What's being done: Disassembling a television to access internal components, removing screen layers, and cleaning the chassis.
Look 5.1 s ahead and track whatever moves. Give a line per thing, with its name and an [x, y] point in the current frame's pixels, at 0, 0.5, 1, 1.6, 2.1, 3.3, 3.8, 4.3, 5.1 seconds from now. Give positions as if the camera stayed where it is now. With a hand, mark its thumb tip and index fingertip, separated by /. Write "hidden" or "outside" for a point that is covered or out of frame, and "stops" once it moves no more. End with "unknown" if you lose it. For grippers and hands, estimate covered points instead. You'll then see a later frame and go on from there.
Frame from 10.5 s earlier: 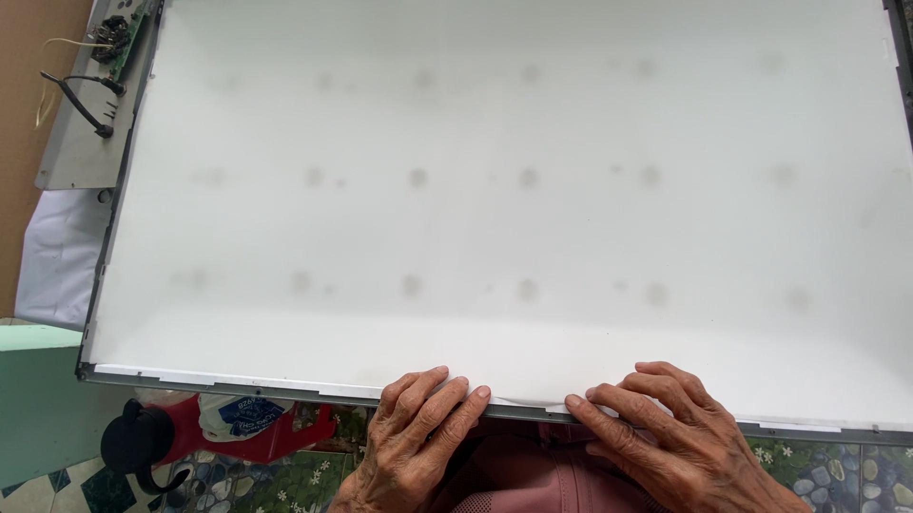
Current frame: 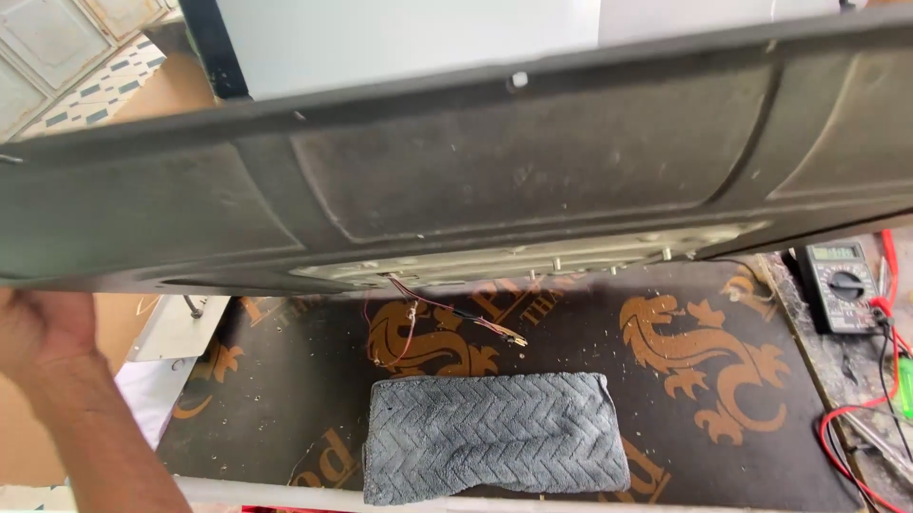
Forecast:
television chassis with white diffuser panel: [485, 228] [486, 251] [487, 265] [488, 289] [495, 292] [497, 255] stops

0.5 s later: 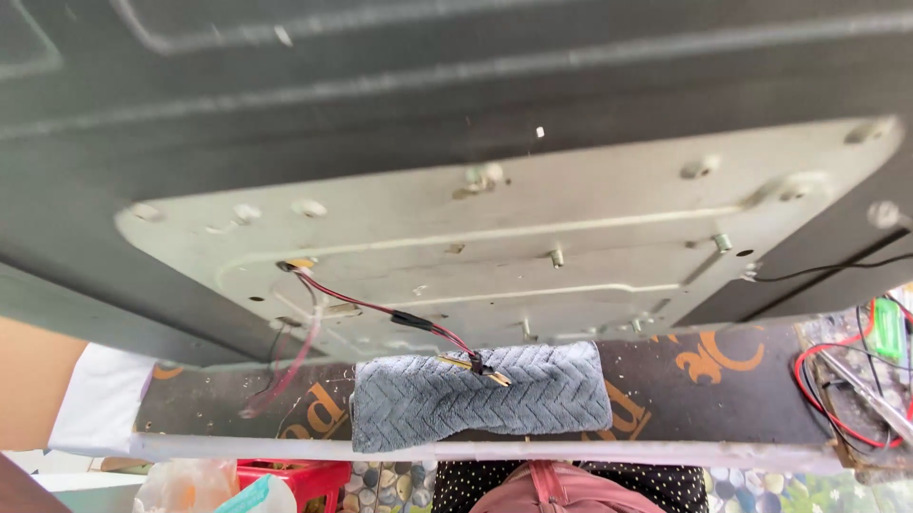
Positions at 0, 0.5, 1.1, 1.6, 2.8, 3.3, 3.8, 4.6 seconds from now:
television chassis with white diffuser panel: [469, 203] [471, 219] [472, 242] [479, 245] [478, 203] stops

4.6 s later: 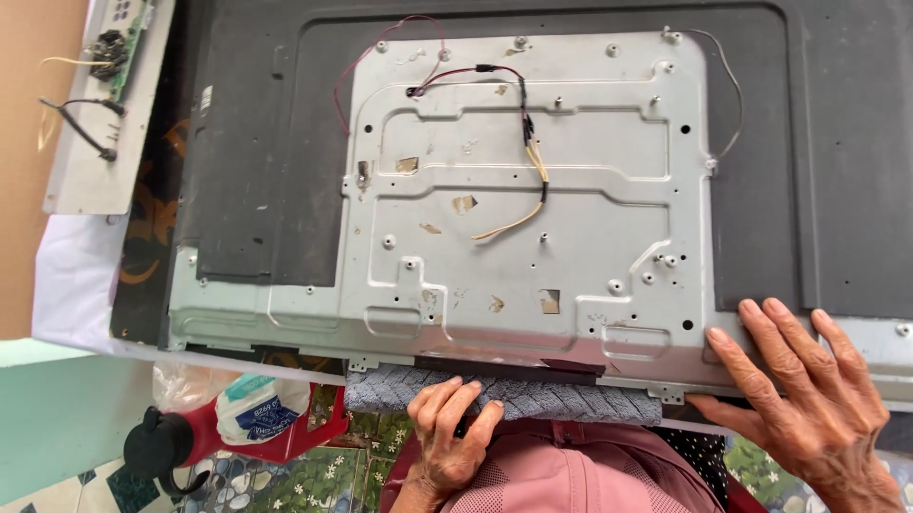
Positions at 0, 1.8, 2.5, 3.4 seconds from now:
television chassis with white diffuser panel: [525, 150] [518, 145] [527, 156] [510, 168]
left hand: [492, 404]/[503, 405] [412, 314]/[412, 288] [426, 341]/[430, 312] [452, 413]/[469, 385]
right hand: [689, 399]/[718, 331] [699, 391]/[738, 344] [704, 389]/[742, 338] [481, 374]/[442, 332]

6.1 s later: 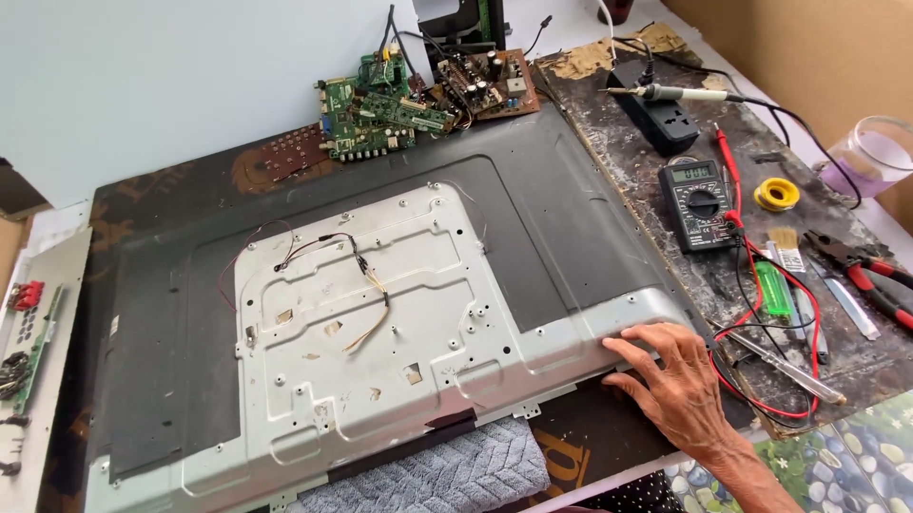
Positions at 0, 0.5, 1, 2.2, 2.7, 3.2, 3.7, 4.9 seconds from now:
grey herringbone cloth: [428, 477] [428, 477] [410, 494] [538, 459] [544, 454] [545, 467] [496, 511] [554, 385]
right hand: [606, 373]/[611, 338] [608, 373]/[608, 345] outside/[428, 483] [610, 489]/[571, 451] [588, 487]/[553, 459] [592, 484]/[555, 470] outside [630, 495]/[604, 455]

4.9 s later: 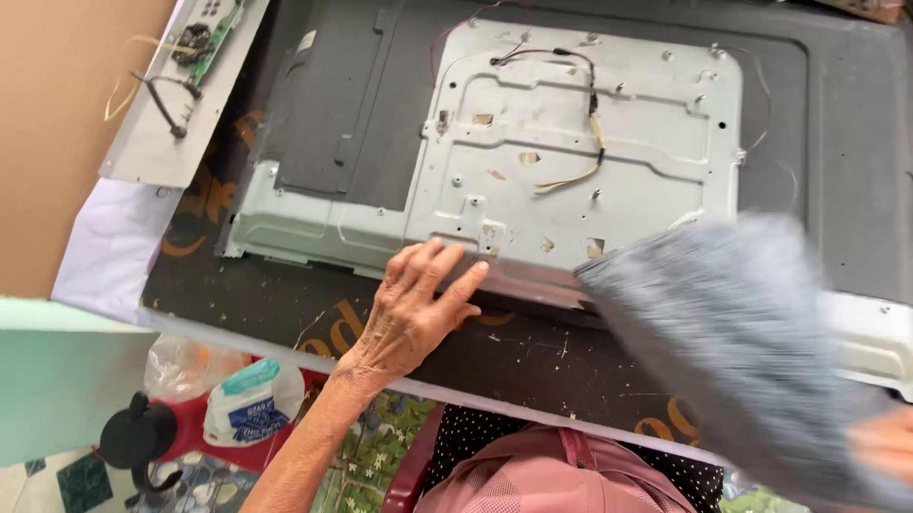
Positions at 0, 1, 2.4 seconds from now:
grey herringbone cloth: [742, 349] [234, 258] [578, 431]
left hand: [479, 299]/[476, 258] [158, 392]/[161, 367] [411, 294]/[401, 268]
right hand: [775, 493]/[769, 443] [227, 324]/[181, 276] [674, 444]/[638, 415]

